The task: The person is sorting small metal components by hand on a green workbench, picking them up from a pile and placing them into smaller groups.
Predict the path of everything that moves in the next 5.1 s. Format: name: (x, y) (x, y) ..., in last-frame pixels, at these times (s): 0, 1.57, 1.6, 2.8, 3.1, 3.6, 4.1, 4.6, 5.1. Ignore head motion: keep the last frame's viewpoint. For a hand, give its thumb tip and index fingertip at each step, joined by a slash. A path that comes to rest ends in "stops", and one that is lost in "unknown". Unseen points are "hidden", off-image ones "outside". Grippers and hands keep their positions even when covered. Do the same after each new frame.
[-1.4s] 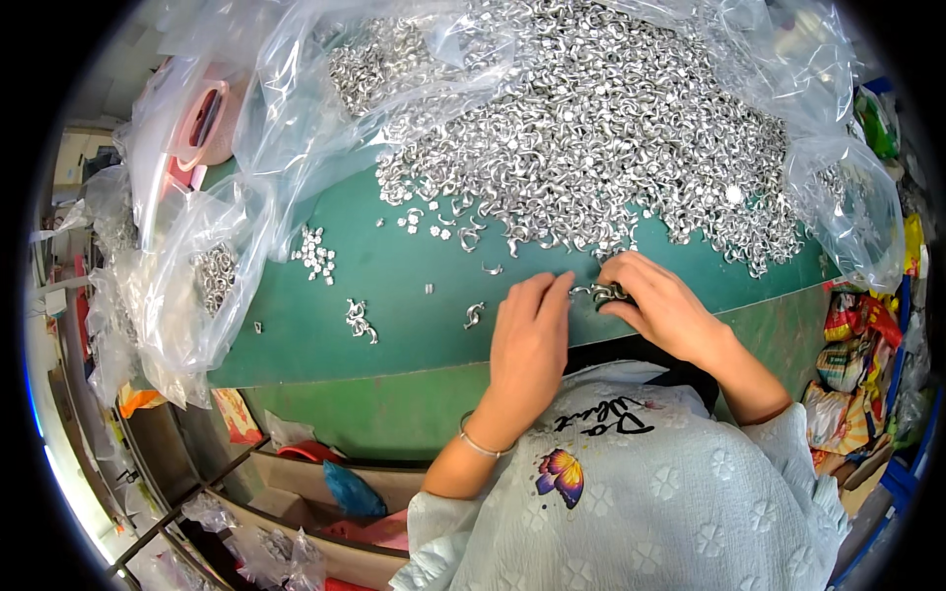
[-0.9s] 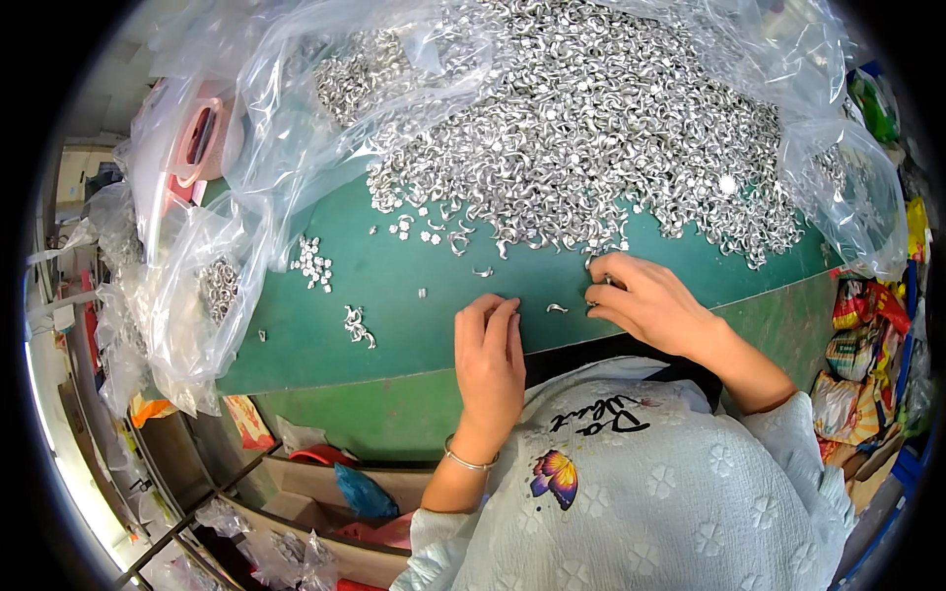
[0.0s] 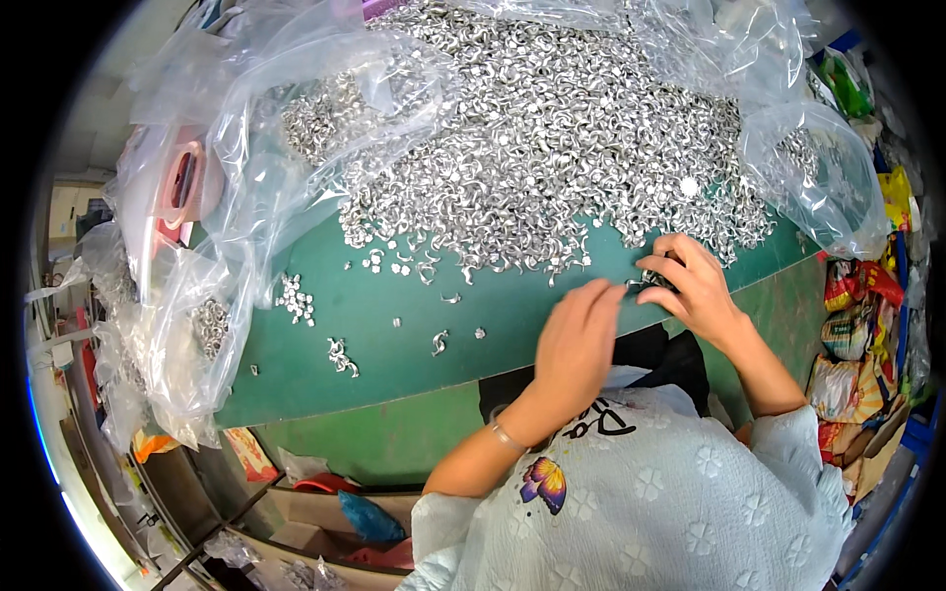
left hand: (606, 313)/(613, 287) (440, 348)/(423, 323) (438, 349)/(421, 325) (505, 327)/(494, 302) (456, 333)/(447, 308) (460, 299)/(452, 278) (455, 293)/(458, 259) (516, 334)/(505, 297) (471, 309)/(463, 282)
right hand: (638, 296)/(644, 264) (480, 295)/(453, 257) (483, 293)/(458, 257) (593, 287)/(591, 259) (500, 280)/(491, 258) (533, 312)/(507, 273) (555, 270)/(534, 238) (546, 292)/(522, 251) (524, 326)/(494, 299)

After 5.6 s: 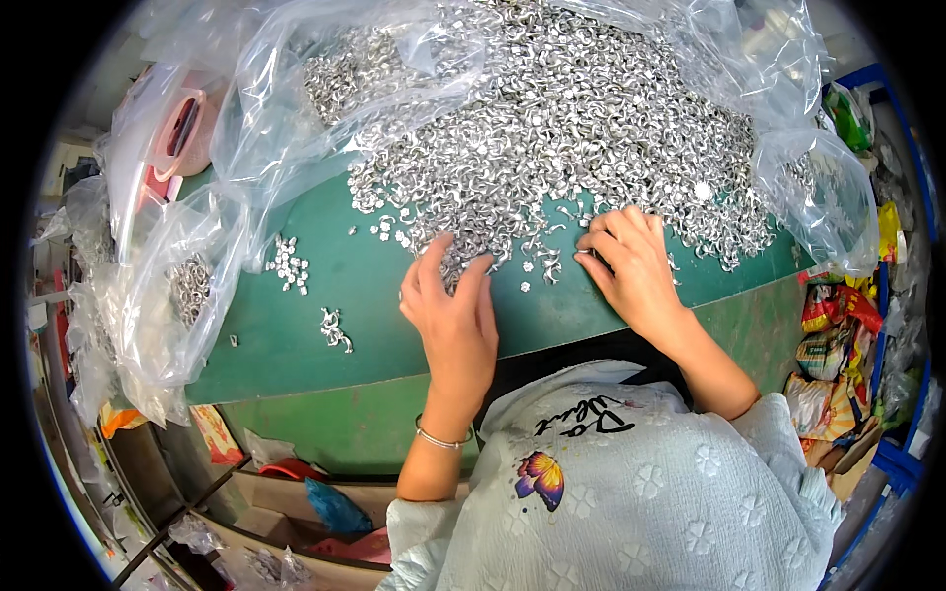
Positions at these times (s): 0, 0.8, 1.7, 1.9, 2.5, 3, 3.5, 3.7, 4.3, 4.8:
small silver metal piece: hidden (566, 299) (755, 257) (864, 273) hidden hidden hidden hidden hidden hidden
left hand: (479, 284)/(486, 261) (554, 308)/(550, 288) (540, 294)/(545, 271) (504, 288)/(507, 267) (440, 290)/(438, 275) (496, 302)/(485, 273) (499, 282)/(492, 259) (515, 284)/(515, 263) (512, 275)/(522, 258) (517, 290)/(517, 280)
right hand: (582, 261)/(583, 246) (580, 291)/(558, 286) (754, 268)/(762, 265) (859, 274)/(860, 271) (832, 252)/(834, 245) (604, 288)/(601, 258) (584, 228)/(582, 210) (568, 275)/(566, 260) (593, 275)/(597, 264) (581, 250)/(587, 241)

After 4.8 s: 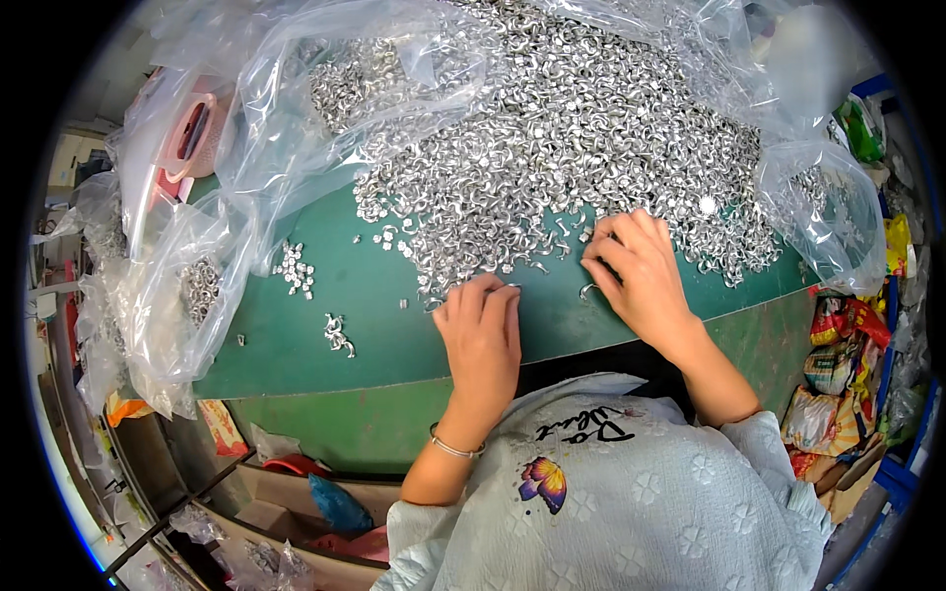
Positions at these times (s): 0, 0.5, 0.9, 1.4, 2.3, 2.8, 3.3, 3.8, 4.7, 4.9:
left hand: (519, 300)/(519, 291) (533, 322)/(527, 294) (534, 327)/(531, 300) (542, 338)/(541, 309) (489, 280)/(488, 273) (484, 313)/(482, 294) (502, 324)/(493, 301) (490, 340)/(477, 308) (387, 334)/(348, 321) (374, 320)/(331, 307)
right hand: (584, 262)/(591, 254) (555, 312)/(556, 300) (560, 297)/(564, 289) (559, 277)/(563, 265) (568, 296)/(569, 283) (577, 264)/(573, 243) (571, 268)/(570, 256) (531, 308)/(526, 301) (481, 301)/(466, 289) (495, 263)/(489, 255)

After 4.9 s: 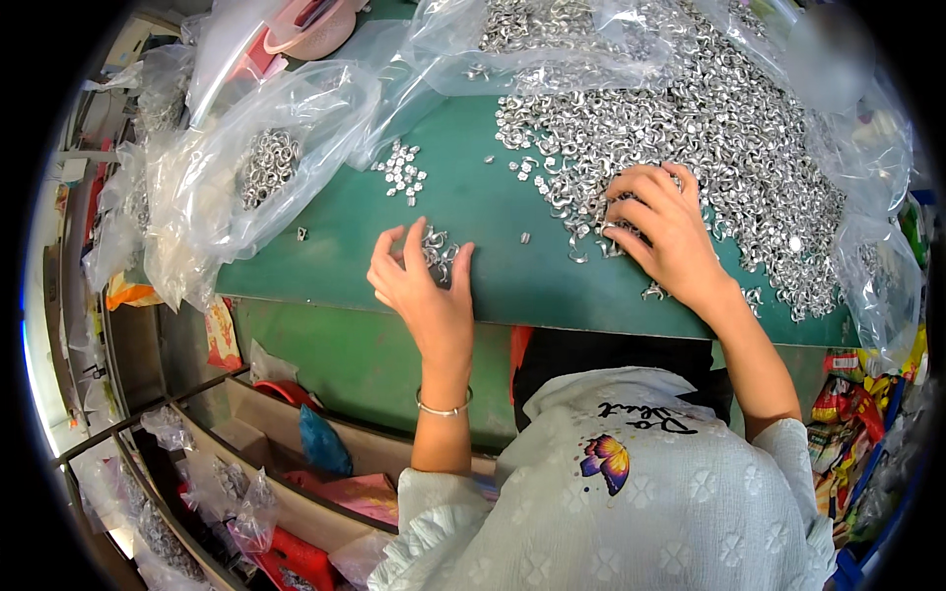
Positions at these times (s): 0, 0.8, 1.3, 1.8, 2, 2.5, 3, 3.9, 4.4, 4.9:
curved silver metal piece: hidden hidden hidden hidden hidden hidden hidden hidden (527, 289) (503, 283)
left hand: (470, 251)/(434, 221) (545, 260)/(543, 240) (628, 321)/(628, 294) (585, 263)/(590, 241) (574, 291)/(580, 272) (599, 297)/(605, 275) (553, 277)/(555, 251) (516, 284)/(515, 262) (510, 283)/(502, 258) (512, 295)/(496, 273)
right hand: (617, 230)/(617, 220) (603, 279)/(608, 269) (616, 261)/(614, 243) (617, 267)/(618, 254) (628, 266)/(631, 254) (663, 252)/(668, 236) (641, 268)/(644, 254) (624, 231)/(620, 217) (546, 241)/(538, 223) (555, 227)/(542, 218)

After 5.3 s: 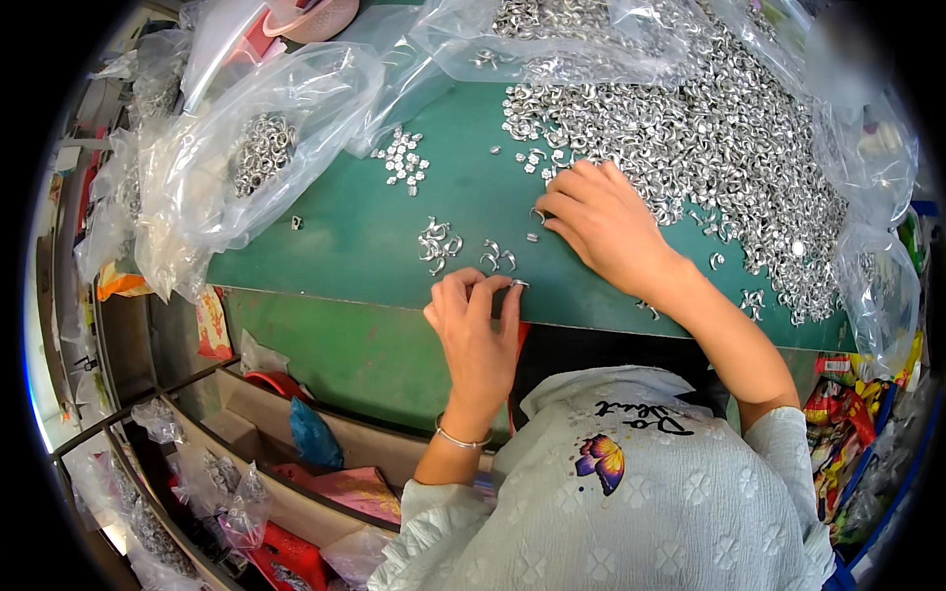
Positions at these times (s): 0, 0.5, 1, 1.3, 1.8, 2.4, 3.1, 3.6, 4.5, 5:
curved silver metal piece: (519, 284) (564, 298) (604, 287) (598, 292) (617, 281) stops
left hand: (517, 293)/(505, 282) (560, 305)/(556, 295) (597, 293)/(592, 284) (587, 300)/(583, 291) (589, 278)/(590, 258) (535, 273)/(543, 246) (590, 245)/(593, 225) (561, 278)/(562, 256) (540, 265)/(534, 245) (534, 261)/(530, 240)
right hand: (554, 224)/(548, 211) (552, 236)/(542, 212) (621, 253)/(623, 229) (614, 259)/(611, 233) (630, 248)/(631, 233) (626, 255)/(632, 230) (662, 229)/(664, 202) (651, 224)/(645, 208) (639, 239)/(642, 225) (633, 229)/(632, 225)

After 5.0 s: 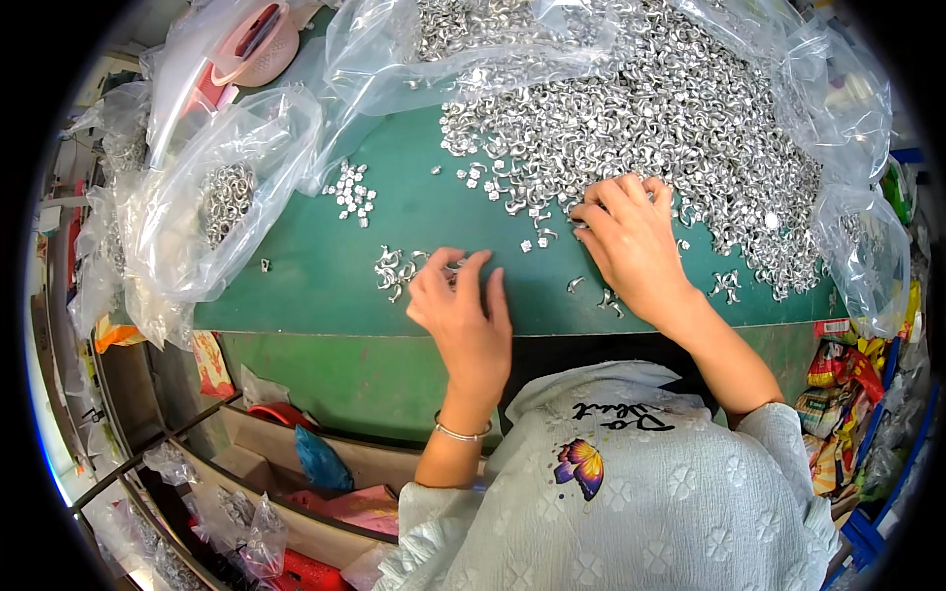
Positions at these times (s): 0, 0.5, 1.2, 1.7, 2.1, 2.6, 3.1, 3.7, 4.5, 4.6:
cluster of curved silver pieces: (396, 272) (396, 272) (396, 272) (396, 272) (396, 272) (402, 267) (423, 269) stops
left hand: (492, 274)/(483, 255) (484, 282)/(483, 267) (482, 282)/(475, 260) (481, 275)/(477, 261) (470, 277)/(467, 260) (470, 283)/(464, 266) (461, 303)/(432, 277) (459, 306)/(428, 285) (440, 309)/(432, 299) (440, 306)/(430, 297)
right hand: (587, 227)/(586, 223) (562, 248)/(564, 235) (527, 251)/(533, 239) (546, 218)/(537, 201) (546, 212)/(542, 194) (519, 220)/(519, 212) (498, 256)/(499, 246) (478, 279)/(464, 253) (485, 306)/(473, 282) (479, 308)/(466, 285)

